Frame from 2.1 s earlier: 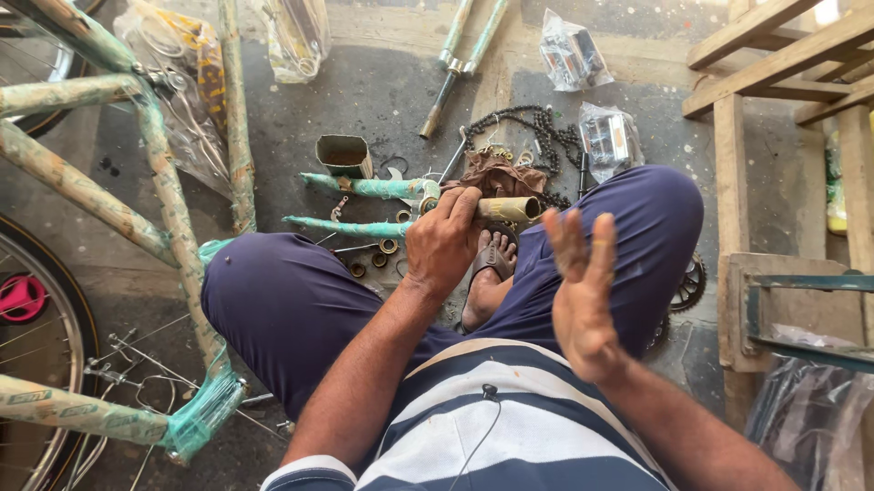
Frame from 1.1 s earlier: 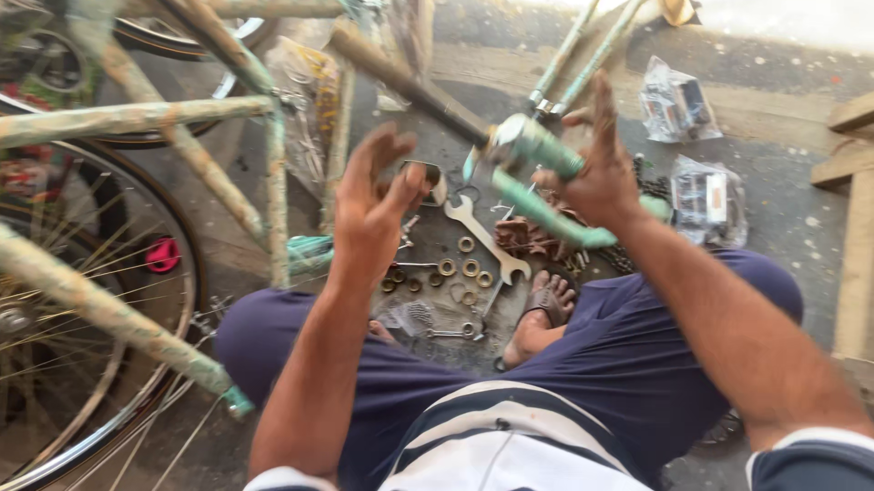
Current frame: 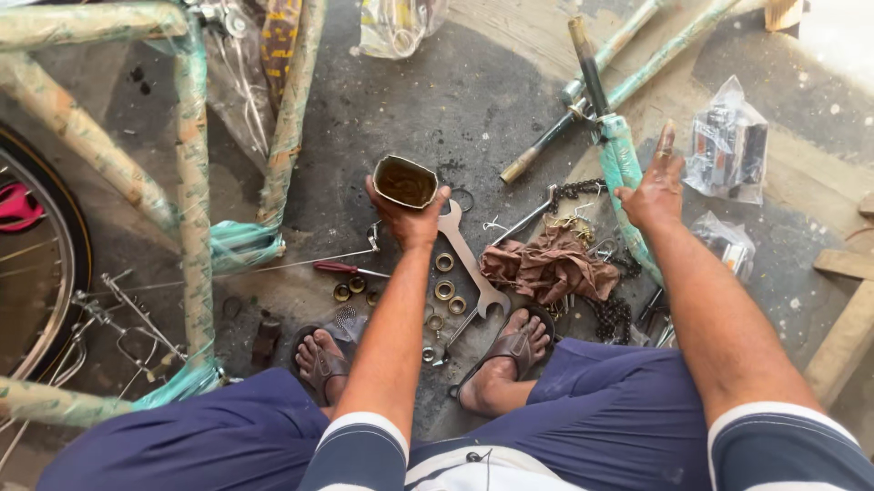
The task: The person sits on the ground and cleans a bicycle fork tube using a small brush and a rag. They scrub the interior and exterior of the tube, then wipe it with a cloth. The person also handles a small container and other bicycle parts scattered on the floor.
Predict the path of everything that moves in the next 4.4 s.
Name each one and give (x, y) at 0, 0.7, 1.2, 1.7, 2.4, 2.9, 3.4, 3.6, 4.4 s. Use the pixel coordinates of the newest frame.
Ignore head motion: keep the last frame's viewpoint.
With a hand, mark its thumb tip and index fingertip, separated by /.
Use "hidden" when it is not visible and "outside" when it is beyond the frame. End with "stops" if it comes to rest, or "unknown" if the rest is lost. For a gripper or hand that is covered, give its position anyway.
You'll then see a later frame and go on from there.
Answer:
teal bicycle fork with dark steerer tube: (617, 147) (592, 183) stops
cut white and green plastic grease container: (406, 184) (398, 258) (343, 343) (359, 346) (345, 349) (325, 331) (324, 342) (339, 339) (347, 352)
left hand: (449, 192)/(366, 177) (431, 280)/(381, 216) (375, 330)/(377, 305) (386, 340)/(392, 309) (379, 334)/(374, 309) (360, 325)/(345, 288) (355, 340)/(346, 298) (370, 342)/(369, 301) (378, 350)/(367, 309)
right hand: (615, 193)/(679, 128) (484, 296)/(473, 230) (442, 365)/(424, 328) (422, 412)/(447, 321) (391, 432)/(419, 341) (387, 477)/(413, 412) (388, 462)/(451, 385) (373, 463)/(403, 368) outside/(434, 356)

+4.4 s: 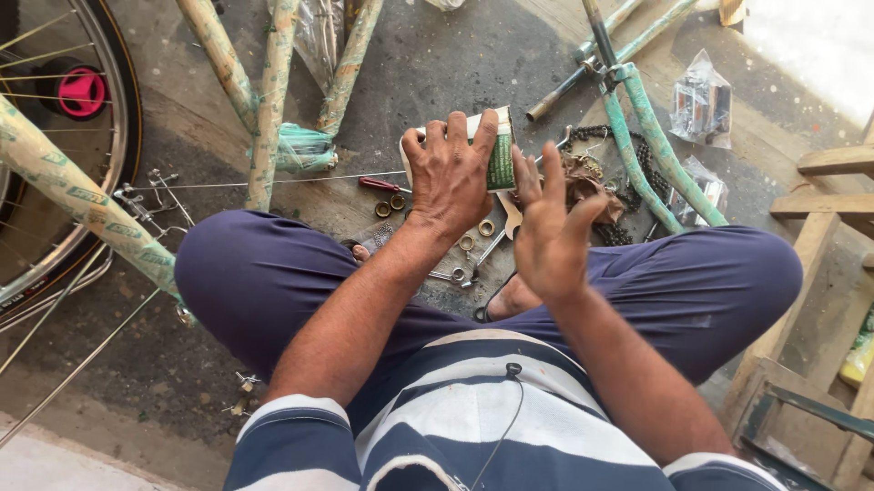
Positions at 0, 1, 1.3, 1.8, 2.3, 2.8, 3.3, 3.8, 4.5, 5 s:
cut white and green plastic grease container: (460, 153) (480, 138) (519, 150) (515, 155) (507, 159) (497, 163) (510, 180) (506, 184) (493, 174) (497, 179)
left hand: (476, 168)/(488, 108) (495, 175)/(490, 99) (528, 202)/(528, 125) (523, 204)/(528, 131) (506, 204)/(518, 133) (493, 204)/(512, 135) (528, 214)/(560, 193) (523, 216)/(553, 193) (517, 200)/(542, 170) (520, 208)/(546, 175)
right hand: (604, 205)/(544, 141) (595, 228)/(547, 190) (664, 205)/(529, 181) (703, 228)/(566, 194) (688, 230)/(561, 189) (536, 249)/(557, 184) (574, 245)/(574, 236) (578, 264)/(551, 220) (570, 269)/(545, 214) (583, 231)/(569, 208)

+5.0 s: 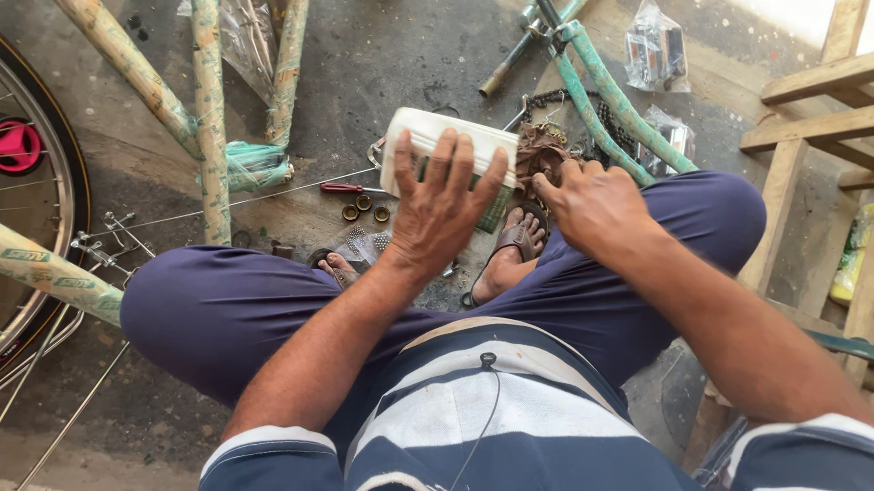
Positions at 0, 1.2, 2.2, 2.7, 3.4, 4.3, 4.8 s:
cut white and green plastic grease container: (451, 164) (439, 162) (492, 183) (481, 168) (479, 167) (455, 146) (477, 170)
left hand: (481, 190)/(500, 151) (479, 177)/(489, 134) (513, 217)/(501, 136) (495, 199)/(480, 123) (484, 202)/(477, 124) (474, 195)/(441, 111) (466, 213)/(462, 138)
right hand: (553, 200)/(537, 177) (528, 232)/(518, 200) (729, 175)/(627, 83) (659, 279)/(599, 128) (715, 229)/(623, 117) (485, 245)/(495, 178) (513, 237)/(514, 177)

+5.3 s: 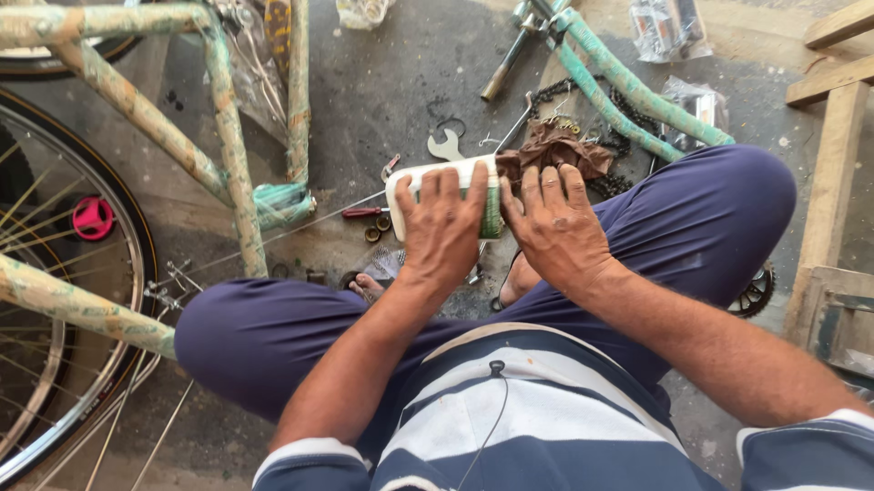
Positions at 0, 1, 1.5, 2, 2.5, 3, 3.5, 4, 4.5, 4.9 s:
cut white and green plastic grease container: (445, 199) (462, 185) (533, 230) (757, 367) (707, 399) (673, 367) stops
brown rag: (553, 154) (553, 154) (553, 154) (553, 154) (553, 154) (553, 154) (553, 154) (570, 107) (531, 76) (437, 132)
left hand: (461, 209)/(478, 161) (463, 212)/(456, 150) (538, 312)/(515, 157) (484, 223)/(478, 166) (466, 196)/(453, 148) (471, 153)/(441, 110) (396, 146)/(366, 118) (442, 156)/(415, 123) (477, 120)/(507, 124) (462, 129)/(462, 123)
right hand: (524, 217)/(514, 178) (513, 252)/(512, 158) (493, 294)/(628, 165) (679, 363)/(842, 403) (683, 369)/(770, 447) (659, 319)/(746, 308) (533, 154)/(553, 98) (593, 86)/(608, 33) (589, 39)/outside (468, 172)/(457, 114)

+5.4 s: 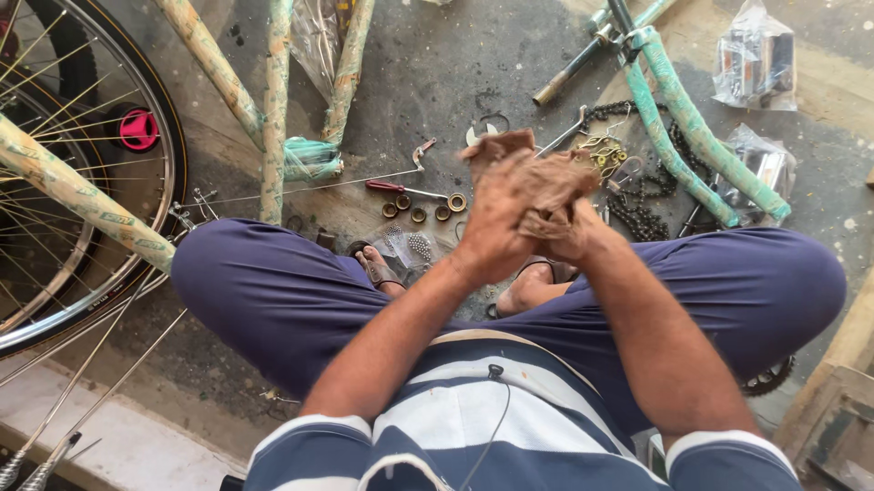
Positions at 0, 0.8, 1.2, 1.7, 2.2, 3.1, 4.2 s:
brown rag: (535, 184) (504, 193) (549, 232) (485, 168) (412, 150) (419, 163) (452, 186)
left hand: (545, 216)/(557, 184) (489, 205)/(491, 210) (546, 262)/(545, 232) (480, 186)/(482, 176) (400, 157)/(424, 151) (406, 159)/(424, 157) (453, 199)/(456, 186)
right hand: (508, 215)/(500, 197) (480, 258)/(452, 237) (475, 243)/(452, 223) (492, 227)/(474, 196) (482, 253)/(448, 219) (490, 227)/(444, 203) (477, 241)/(464, 193)

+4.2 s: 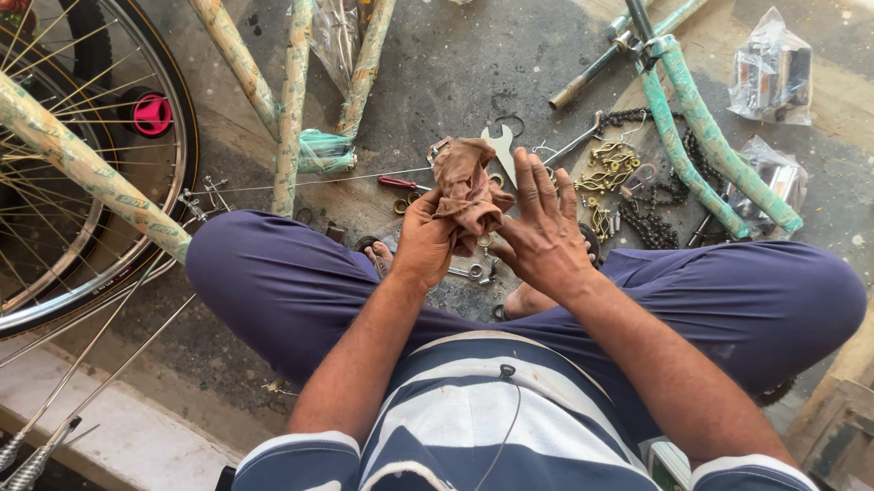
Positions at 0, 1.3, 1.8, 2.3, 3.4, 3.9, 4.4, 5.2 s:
brown rag: (467, 191) (435, 164) (529, 217) (479, 144) (490, 160) (529, 157) (546, 140) (564, 122)
left hand: (468, 204)/(472, 191) (450, 194)/(459, 175) (491, 220)/(499, 201) (481, 172)/(497, 166) (490, 185)/(504, 176) (512, 194)/(493, 122) (469, 125)/(452, 99) (439, 80)/(428, 66)
right hand: (489, 248)/(479, 199) (493, 251)/(451, 232) (479, 262)/(462, 242) (519, 176)/(544, 124) (491, 211)/(513, 146) (534, 208)/(525, 151) unknown

